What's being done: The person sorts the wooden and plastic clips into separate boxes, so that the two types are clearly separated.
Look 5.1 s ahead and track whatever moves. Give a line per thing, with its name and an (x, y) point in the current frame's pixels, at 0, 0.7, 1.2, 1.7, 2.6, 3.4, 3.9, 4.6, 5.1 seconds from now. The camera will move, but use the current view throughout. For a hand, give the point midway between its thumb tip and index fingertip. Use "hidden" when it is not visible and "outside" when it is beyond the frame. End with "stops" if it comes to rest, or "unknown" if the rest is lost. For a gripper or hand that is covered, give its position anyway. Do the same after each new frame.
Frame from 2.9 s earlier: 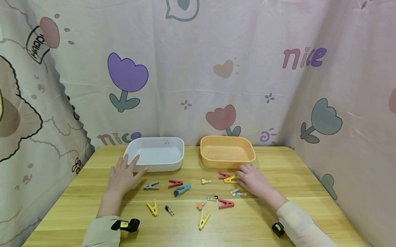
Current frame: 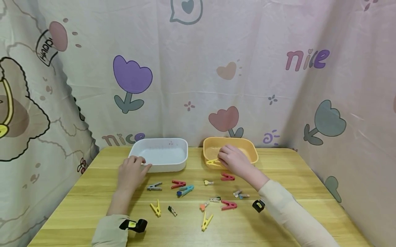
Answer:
yellow plastic clothespin: (213, 163) (203, 153) (191, 147) (182, 143) (178, 138) (178, 155) stops
right hand: (215, 160) (205, 151) (192, 145) (183, 141) (179, 138) (176, 138) (179, 137) (189, 143) (201, 151)

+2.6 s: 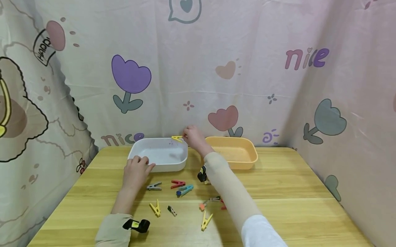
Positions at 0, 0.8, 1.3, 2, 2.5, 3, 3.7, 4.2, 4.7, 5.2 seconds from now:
yellow plastic clothespin: (177, 138) (177, 155) stops
right hand: (178, 138) (176, 137) (178, 137) (188, 143) (200, 150) (210, 156) (222, 173) (227, 178) stops

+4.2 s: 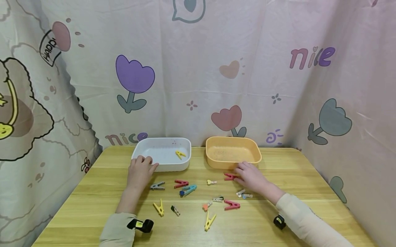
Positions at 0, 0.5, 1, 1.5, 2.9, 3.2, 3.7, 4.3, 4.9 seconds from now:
red plastic clothespin: (231, 176) (231, 176) (230, 177) (224, 172) (200, 148) (194, 143) (184, 139) (180, 136) (180, 137)
right hand: (231, 178) (234, 180) (232, 179) (225, 174) (202, 148) (196, 144) (185, 141) (180, 138) (180, 140)

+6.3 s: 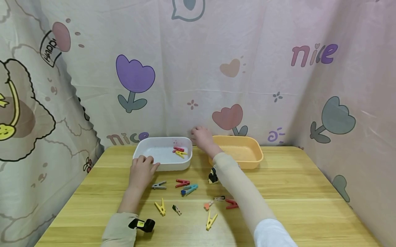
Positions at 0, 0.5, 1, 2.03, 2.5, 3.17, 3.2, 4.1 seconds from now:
right hand: (187, 137) (194, 138) (198, 147) (215, 166) (228, 177) (237, 199) (236, 200) (237, 209)

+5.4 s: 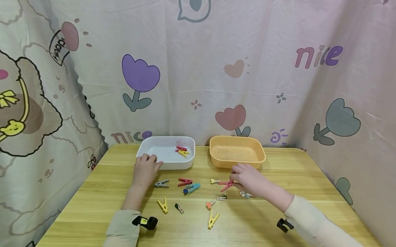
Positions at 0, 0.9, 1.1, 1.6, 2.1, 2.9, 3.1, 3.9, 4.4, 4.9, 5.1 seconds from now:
red plastic clothespin: (227, 185) (209, 167) (206, 162) (197, 156) (185, 148) (182, 143) (179, 144) (176, 143) (175, 156) stops
right hand: (228, 186) (211, 166) (208, 161) (198, 155) (187, 148) (181, 145) (178, 145) (175, 145) (176, 147) (177, 146) (179, 145)

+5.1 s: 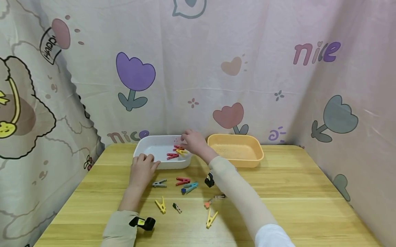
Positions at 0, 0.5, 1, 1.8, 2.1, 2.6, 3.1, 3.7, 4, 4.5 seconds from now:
yellow plastic clothespin: (210, 219) (210, 219) (210, 219) (210, 219) (210, 219) (210, 219) (211, 219) (208, 218) (205, 215) (200, 202)
right hand: (176, 144) (182, 151) (189, 164) (202, 193) (207, 203) (212, 214) (211, 218) (209, 218) (206, 215) (202, 202)

